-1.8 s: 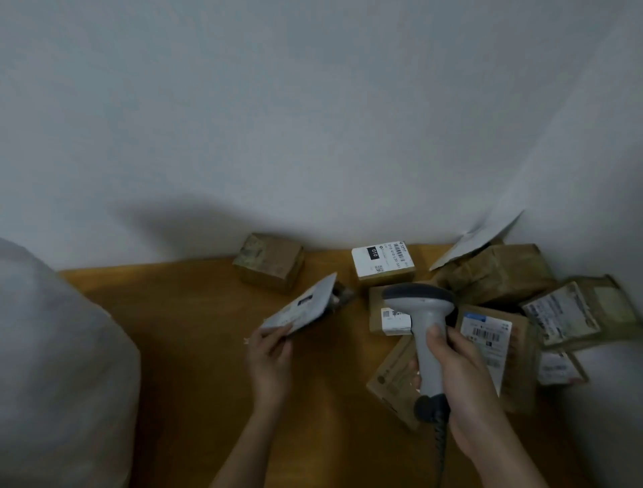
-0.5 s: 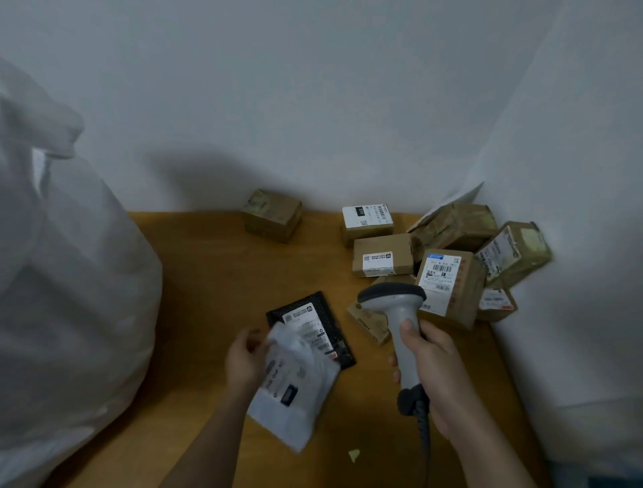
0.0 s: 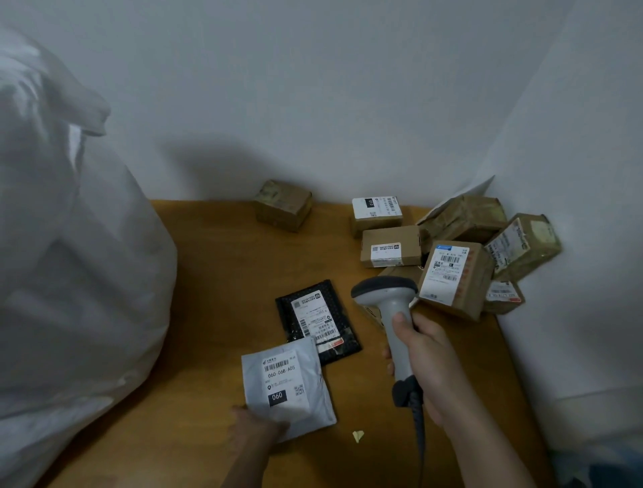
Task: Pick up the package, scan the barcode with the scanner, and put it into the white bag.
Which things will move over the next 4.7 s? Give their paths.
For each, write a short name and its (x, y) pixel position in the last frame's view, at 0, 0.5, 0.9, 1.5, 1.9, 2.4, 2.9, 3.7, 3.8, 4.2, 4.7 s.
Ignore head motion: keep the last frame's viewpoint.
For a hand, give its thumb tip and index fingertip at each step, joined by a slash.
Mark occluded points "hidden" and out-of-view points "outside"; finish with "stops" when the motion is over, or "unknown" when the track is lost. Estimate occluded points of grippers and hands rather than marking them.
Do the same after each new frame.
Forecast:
gray handheld barcode scanner: (393, 317) (365, 319) (358, 313) (394, 303) (377, 251) (290, 251) (345, 251) (420, 312) (422, 311) (420, 304) (431, 328)
light gray plastic mailer: (287, 389) (273, 333) (265, 287) (267, 270) (255, 225) outside outside stops
black plastic mailer: (318, 321) (318, 321) (318, 321) (318, 321) (318, 321) (318, 321) (318, 321) (317, 325) (318, 328) (317, 351) (303, 349)
left hand: (289, 427)/(250, 420) (259, 368)/(253, 352) (253, 329)/(245, 308) (248, 310)/(241, 292) (230, 274)/(224, 257) outside (162, 237)/(146, 224) (311, 346)/(295, 360) (307, 349)/(301, 355) (295, 320)/(292, 307) (326, 366)/(276, 387)
right hand: (392, 311)/(379, 317) (363, 317)/(348, 326) (358, 312)/(343, 330) (389, 305)/(366, 328) (375, 249)/(343, 268) (286, 250)/(263, 262) (341, 249)/(321, 265) (419, 310)/(407, 315) (421, 309)/(408, 313) (417, 300)/(404, 305) (428, 325)/(415, 326)

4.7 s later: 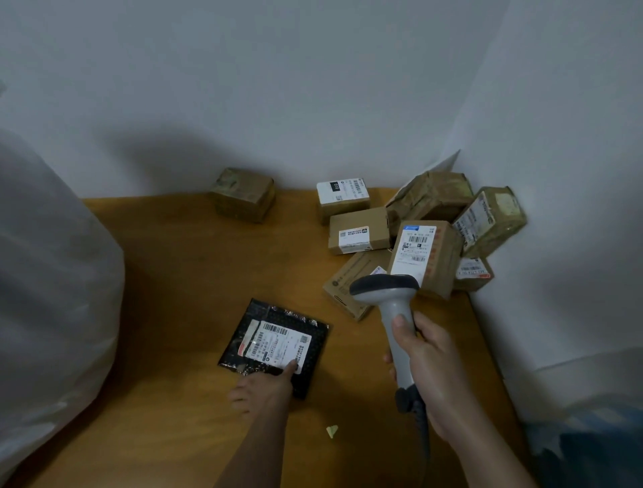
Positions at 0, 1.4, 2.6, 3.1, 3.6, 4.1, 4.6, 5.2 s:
gray handheld barcode scanner: (393, 316) (362, 301) (358, 242) (269, 210) (204, 160) (258, 177) (349, 168) (337, 193)
black plastic mailer: (274, 346) (261, 303) (239, 237) (225, 214) outside outside stops
left hand: (297, 362)/(246, 389) (262, 338)/(251, 331) (226, 280)/(214, 276) (200, 265)/(187, 260) outside outside (223, 201)/(215, 185) (268, 214)/(255, 187)
right hand: (390, 313)/(377, 316) (362, 296)/(347, 306) (357, 234)/(335, 269) (264, 202)/(238, 227) (200, 165)/(158, 181) (252, 179)/(227, 185) (325, 182)/(336, 163) (324, 201)/(330, 190)

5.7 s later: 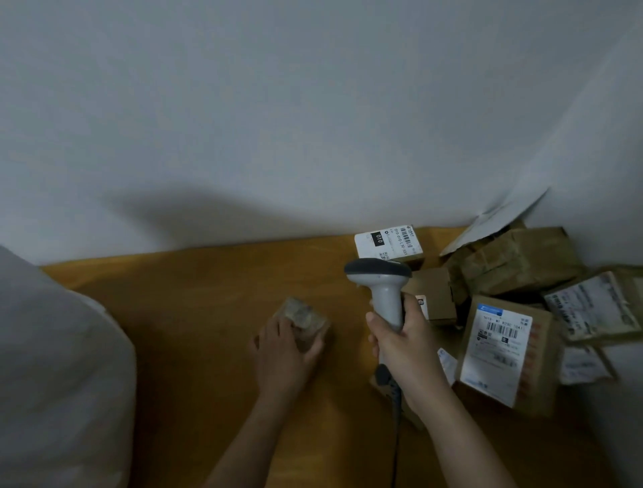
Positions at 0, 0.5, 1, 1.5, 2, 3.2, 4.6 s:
gray handheld barcode scanner: (385, 299) (409, 332) (422, 354) (391, 342) (432, 365) outside hidden
small tape-wrapped box with red stamp: (298, 325) (287, 343) (294, 348) (290, 337) (305, 345) (344, 375) (257, 319)
left hand: (321, 333)/(292, 323) (276, 378)/(285, 364) (306, 395)/(263, 341) (294, 358)/(265, 339) (288, 381)/(282, 378) outside outside/(206, 451)
right hand: (367, 311)/(375, 295) (385, 344)/(395, 332) (399, 370)/(406, 353) (371, 357)/(377, 345) (401, 374)/(417, 352) outside/(460, 463) unknown

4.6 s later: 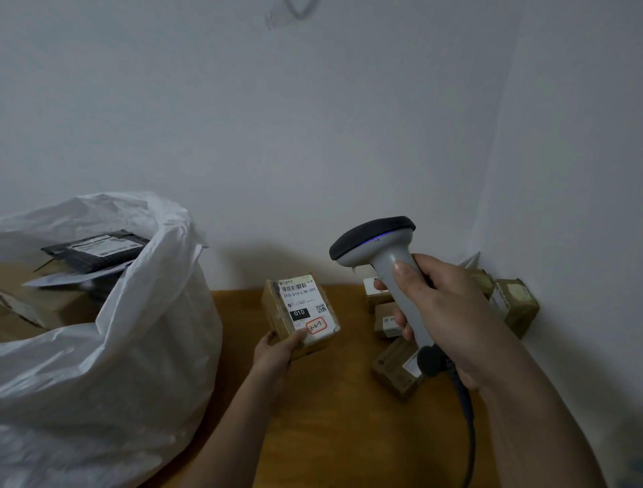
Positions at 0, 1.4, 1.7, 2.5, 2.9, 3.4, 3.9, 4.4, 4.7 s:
gray handheld barcode scanner: (392, 267) (311, 268) (364, 267) (467, 295) (458, 295) (435, 294) (447, 309) (441, 318) (420, 314)
small tape-wrapped box with red stamp: (300, 313) (83, 248) (90, 246) stops
long flat cardboard box with blue-marked label: (400, 365) (400, 365) (400, 365) (406, 357) (387, 364) (361, 347) (374, 345) (373, 353) (383, 350)
left hand: (307, 334)/(284, 330) (143, 222)/(105, 219) (242, 233)/(223, 216) (413, 389)/(398, 348) (389, 400)/(376, 360) (333, 339)/(345, 352) (316, 323)/(348, 351) (323, 337)/(336, 358) (378, 348)/(377, 309)
right hand: (391, 262)/(377, 274) (310, 259)/(302, 272) (365, 260)/(353, 274) (467, 289)/(457, 297) (459, 289)/(448, 299) (430, 288)/(424, 299) (420, 317)/(436, 313) (413, 335)/(440, 310) (401, 344)/(425, 302)

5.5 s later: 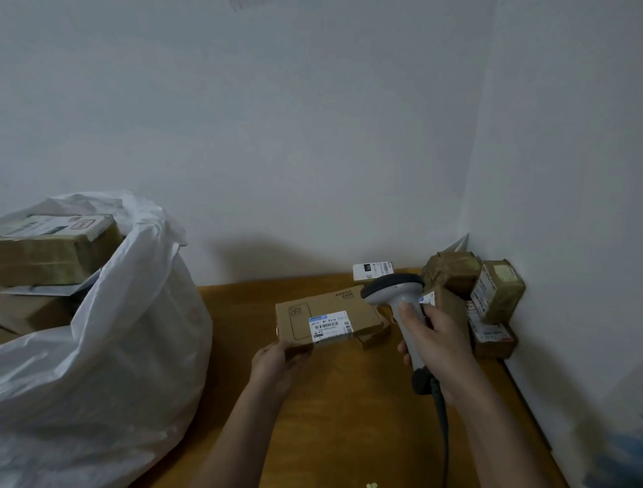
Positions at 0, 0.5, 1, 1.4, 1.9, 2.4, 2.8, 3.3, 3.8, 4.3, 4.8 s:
gray handheld barcode scanner: (402, 309) (390, 300) (388, 291) (354, 292) (324, 276) (262, 274) (213, 289) (223, 290) (361, 274) (412, 271) (414, 283)
long flat cardboard box with blue-marked label: (330, 317) (311, 315) (301, 314) (294, 307) (267, 280) (21, 250) outside outside stops
small flat cardboard box with orange-marked label: (374, 335) (374, 335) (374, 335) (374, 335) (374, 335) (374, 335) (374, 335) (374, 335) (374, 335) (360, 286) (351, 302)
left hand: (297, 344)/(291, 340) (292, 345)/(278, 339) (285, 345)/(273, 341) (278, 341)/(266, 336) (247, 318)/(229, 311) (31, 300)/outside outside (22, 281)/(29, 280) (275, 269)/(272, 289) (368, 328)/(363, 306) (383, 337)/(373, 324)
right hand: (400, 301)/(393, 316) (394, 295)/(380, 305) (390, 287)/(379, 302) (356, 285)/(348, 299) (325, 268)/(317, 285) (262, 269)/(250, 284) (213, 283)/(203, 302) (223, 285)/(214, 303) (362, 264)/(352, 281) (413, 267)/(403, 275) (415, 279)/(406, 287)

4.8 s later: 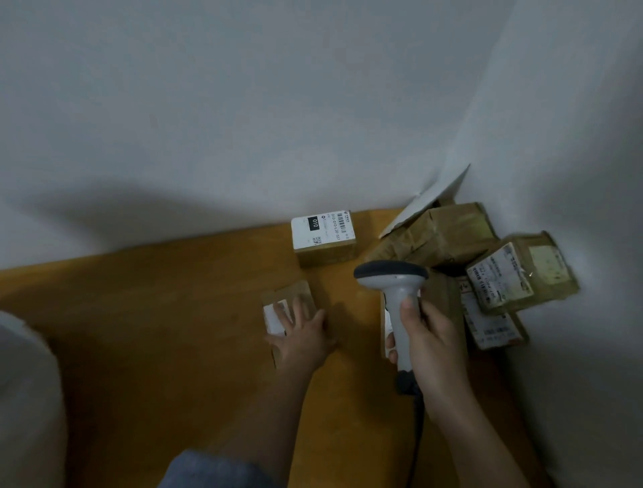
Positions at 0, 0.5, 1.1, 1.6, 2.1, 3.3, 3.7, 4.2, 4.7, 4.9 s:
gray handheld barcode scanner: (399, 302) (403, 330) (356, 466) (419, 486) outside hidden hidden hidden hidden hidden
small flat cardboard box with orange-marked label: (288, 314) (288, 370) outside outside outside (89, 480) outside hidden hidden hidden
left hand: (341, 337)/(325, 312) (285, 341)/(282, 318) outside/(242, 450) outside outside outside/(70, 485) outside unknown
right hand: (403, 295)/(385, 308) (387, 329)/(382, 338) outside/(354, 419) outside/(396, 434) outside/(449, 454) unknown

